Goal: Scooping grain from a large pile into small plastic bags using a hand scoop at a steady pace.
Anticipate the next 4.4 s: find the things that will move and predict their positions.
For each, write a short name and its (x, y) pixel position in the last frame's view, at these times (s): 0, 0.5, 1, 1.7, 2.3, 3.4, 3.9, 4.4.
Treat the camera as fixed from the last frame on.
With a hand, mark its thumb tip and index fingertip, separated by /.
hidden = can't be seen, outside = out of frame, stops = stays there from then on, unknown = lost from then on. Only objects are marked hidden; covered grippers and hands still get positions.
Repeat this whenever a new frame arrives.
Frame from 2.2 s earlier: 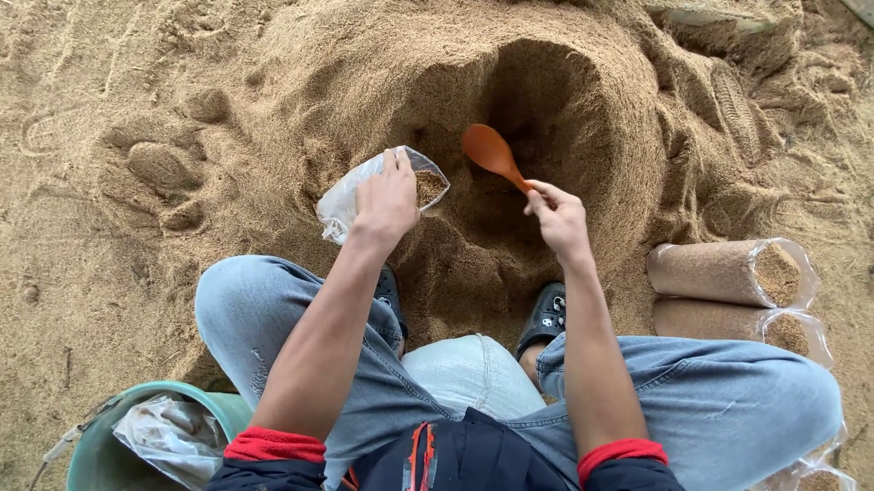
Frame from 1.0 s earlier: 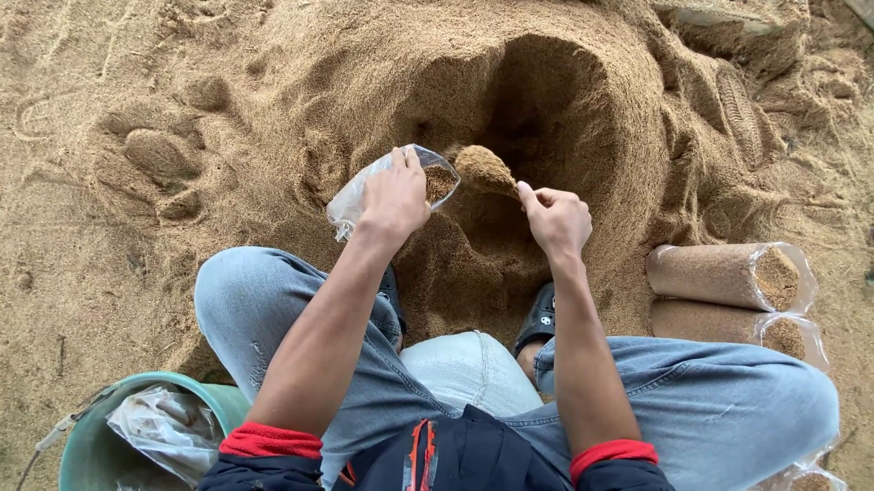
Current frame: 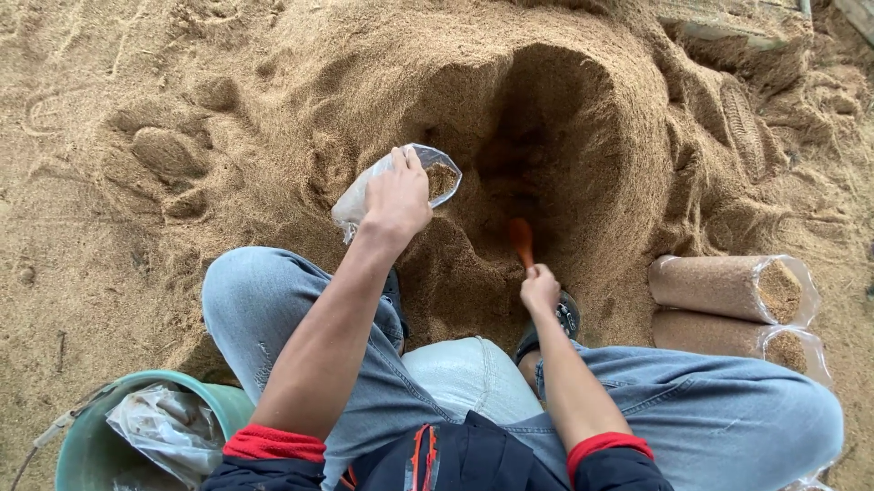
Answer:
orange plastic scoop: (522, 243) (490, 209) (466, 179) (523, 161) (487, 232) (472, 158) (470, 157) (635, 139)
partly filled clear plastic bag: (396, 190) (399, 190) (393, 190) (400, 188) (404, 193) (451, 203) (442, 224) (457, 164)
left hand: (422, 203)/(408, 153) (425, 204)/(412, 155) (426, 204)/(413, 154) (415, 205)/(408, 159) (413, 209)/(408, 156) (440, 216)/(435, 163) (410, 224)/(422, 212) (413, 169)/(424, 135)
right hand: (533, 270)/(528, 268) (519, 223)/(513, 244) (495, 193)/(496, 211) (542, 200)/(538, 193) (506, 248)/(503, 257) (475, 205)/(480, 209) (484, 206)/(486, 208) (615, 178)/(632, 160)

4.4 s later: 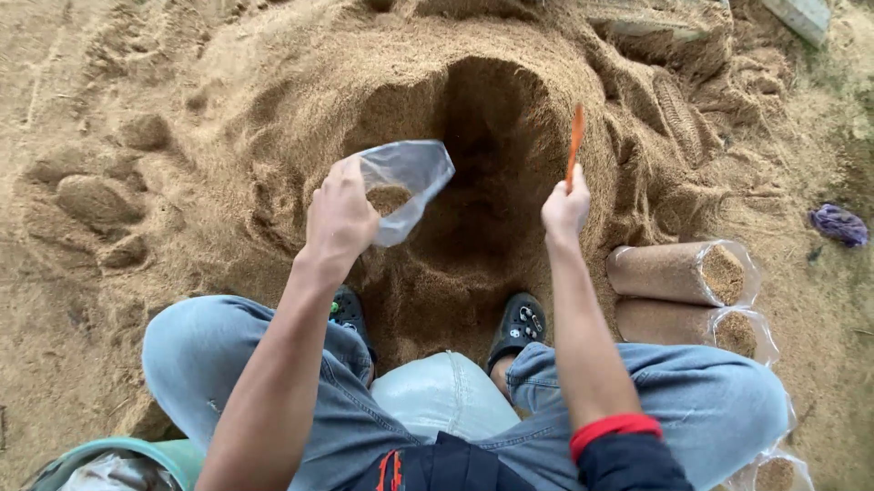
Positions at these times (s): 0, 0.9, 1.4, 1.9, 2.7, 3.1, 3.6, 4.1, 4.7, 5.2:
orange plastic scoop: (575, 143) (546, 113) (490, 206) (475, 245) (497, 247) (490, 258) (478, 204) (446, 173) (481, 268) (475, 229)
partly filled clear plastic bag: (399, 191) (389, 186) (389, 192) (402, 197) (384, 203) (392, 218) (402, 213) (409, 209) stops
left hand: (353, 202)/(362, 164) (359, 201)/(336, 167) (359, 205)/(342, 177) (383, 209)/(363, 173) (360, 203)/(342, 180) (381, 219)/(350, 197) (396, 208)/(359, 189) (376, 221)/(364, 185) (364, 217)/(360, 186) (373, 213)/(362, 174)
right hand: (561, 183)/(575, 163) (550, 153)/(551, 138) (508, 226)/(501, 214) (491, 271)/(486, 259) (507, 273)/(506, 273) (498, 278)/(496, 278) (498, 225)/(494, 230) (484, 206)/(485, 200) (487, 295)/(484, 291) (497, 245)/(497, 254)

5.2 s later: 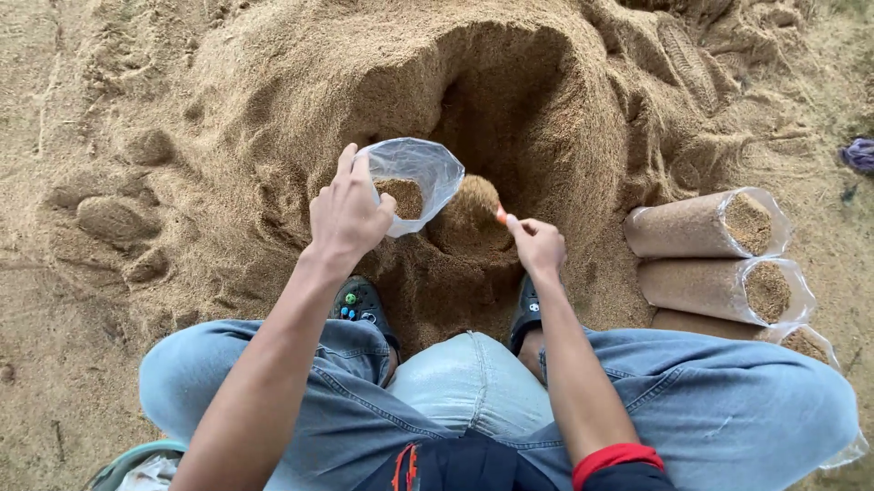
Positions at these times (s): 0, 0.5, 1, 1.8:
orange plastic scoop: (485, 205) (480, 152) (491, 126) (476, 237)
left hand: (378, 198)/(362, 160) (390, 210)/(381, 168) (376, 200)/(369, 150) (379, 205)/(384, 151)
right hand: (508, 219)/(509, 228) (519, 176)/(517, 191) (520, 178)/(518, 164) (498, 250)/(501, 254)

